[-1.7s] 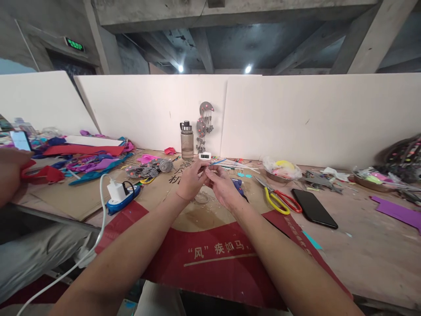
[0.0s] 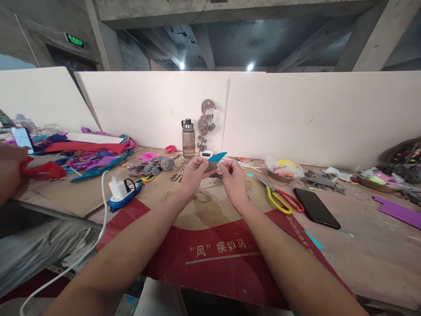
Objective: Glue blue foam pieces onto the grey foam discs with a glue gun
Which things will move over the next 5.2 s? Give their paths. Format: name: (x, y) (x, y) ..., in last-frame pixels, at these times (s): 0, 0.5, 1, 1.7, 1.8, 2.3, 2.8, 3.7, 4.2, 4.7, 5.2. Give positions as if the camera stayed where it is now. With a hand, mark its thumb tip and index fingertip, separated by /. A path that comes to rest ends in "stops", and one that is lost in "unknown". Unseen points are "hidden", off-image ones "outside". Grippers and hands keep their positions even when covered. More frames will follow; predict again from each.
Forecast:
left hand: (210, 161)/(207, 164) (213, 162)/(209, 165) (213, 163)/(210, 165) (214, 163)/(213, 166) (214, 164)/(211, 166) (211, 162)/(210, 166) (211, 163)/(212, 166) (218, 174)/(215, 167) (213, 169)/(212, 169) (218, 168)/(213, 171) (214, 167)/(211, 169)
right hand: (222, 166)/(222, 168) (224, 164)/(223, 167) (224, 163)/(223, 170) (225, 163)/(225, 169) (224, 163)/(224, 170) (220, 166)/(222, 172) (218, 167)/(219, 171) (220, 168)/(219, 171) (216, 170)/(213, 171) (222, 168)/(220, 170) (221, 168)/(222, 170)

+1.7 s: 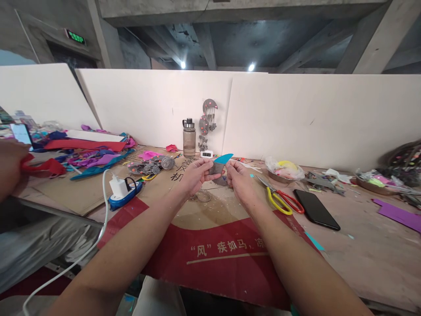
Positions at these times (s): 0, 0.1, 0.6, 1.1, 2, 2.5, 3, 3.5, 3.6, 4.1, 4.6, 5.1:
grey foam disc ornament with blue foam piece: (220, 164) (220, 164) (217, 166) (216, 166) (219, 165) (213, 165) (215, 166) (215, 166) (214, 166) (217, 167) (215, 166) (211, 163)
left hand: (216, 163)/(214, 166) (216, 163)/(213, 166) (213, 162)/(211, 166) (212, 163)/(213, 166) (219, 174)/(216, 167) (214, 169)/(213, 169) (219, 168)/(214, 171) (215, 166)/(212, 169) (214, 166)/(211, 169) (218, 168)/(216, 170) (216, 166)/(212, 169) (210, 162)/(206, 167)
right hand: (226, 163)/(226, 169) (225, 163)/(226, 170) (221, 166)/(223, 172) (219, 167)/(220, 171) (221, 168)/(220, 171) (217, 170)/(215, 171) (223, 168)/(221, 170) (223, 168)/(223, 170) (223, 169)/(225, 169) (225, 167)/(223, 169) (222, 167)/(222, 171) (217, 174)/(221, 168)

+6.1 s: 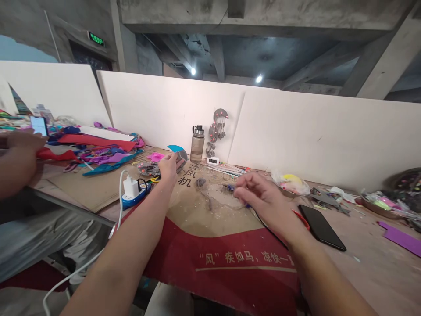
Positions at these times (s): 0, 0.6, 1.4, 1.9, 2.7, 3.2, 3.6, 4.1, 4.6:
blue glue gun: (232, 188) hidden hidden hidden (235, 172) (233, 172) (234, 172) (237, 172) (242, 187)
grey foam disc ornament with blue foam piece: (179, 154) (209, 160) (212, 164) (210, 162) (211, 165) stops
left hand: (179, 153)/(177, 157) (209, 160)/(207, 164) (212, 161)/(209, 166) (212, 162)/(208, 165) (212, 165)/(210, 168) stops
right hand: (243, 186)/(241, 184) (227, 177)/(224, 185) (227, 187)/(228, 191) unknown

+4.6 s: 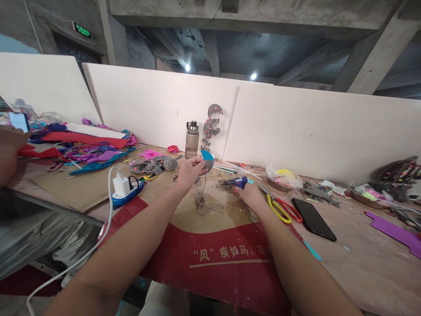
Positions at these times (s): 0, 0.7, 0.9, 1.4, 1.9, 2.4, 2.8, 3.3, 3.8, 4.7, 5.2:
blue glue gun: (237, 183) (247, 191) stops
grey foam disc ornament with blue foam piece: (208, 161) (212, 164) (214, 166) (216, 166) (216, 166) (216, 166) (216, 168) (217, 167) (215, 168) (215, 167) (218, 166)
left hand: (209, 161)/(206, 164) (211, 165)/(212, 166) (214, 166)/(213, 168) (217, 167)/(215, 168) (217, 167)/(214, 168) (217, 166)/(214, 167) (216, 167)/(216, 167) (217, 167)/(215, 168) (216, 166)/(215, 167) (216, 166)/(213, 169) (221, 172)/(218, 169)
right hand: (237, 187)/(246, 186) (217, 169)/(219, 171) (223, 169)/(223, 170) (226, 168)/(224, 169) (224, 167)/(223, 171) (223, 167)/(224, 171) (222, 168)/(223, 171) (222, 168)/(224, 172) (221, 168)/(221, 170) stops

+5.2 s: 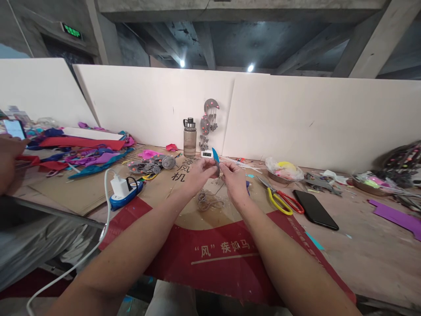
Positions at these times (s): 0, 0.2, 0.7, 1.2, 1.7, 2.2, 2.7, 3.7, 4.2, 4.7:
blue glue gun: (247, 184) (247, 184) (247, 184) (247, 184) (247, 184) hidden hidden (243, 153) (228, 164) (226, 166)
grey foam disc ornament with blue foam piece: (216, 162) (216, 162) (218, 163) (218, 163) (205, 157) (197, 155) (198, 156) (202, 156) (206, 160) (208, 162)
left hand: (219, 168)/(216, 165) (222, 171)/(215, 166) (219, 166)/(214, 164) (218, 163)/(213, 163) (205, 156)/(202, 160) (197, 154)/(195, 158) (198, 155)/(195, 159) (202, 156)/(200, 159) (209, 160)/(204, 162) (211, 160)/(203, 162)
right hand: (220, 164)/(219, 167) (220, 164)/(219, 168) (218, 166)/(215, 167) (217, 166)/(218, 168) (218, 166)/(220, 170) (221, 166)/(221, 170) (223, 173)/(227, 174) (238, 172)/(240, 164) (228, 178)/(227, 171) (226, 180)/(225, 171)

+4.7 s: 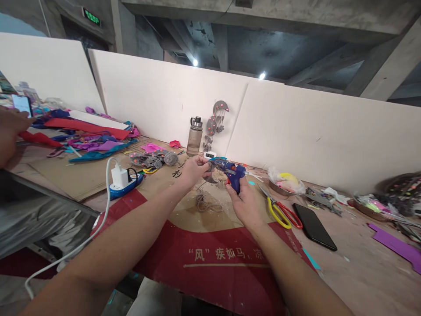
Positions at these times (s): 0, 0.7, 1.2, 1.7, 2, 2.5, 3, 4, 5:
blue glue gun: (231, 170) (233, 171) (236, 171) (243, 184) (249, 193) stops

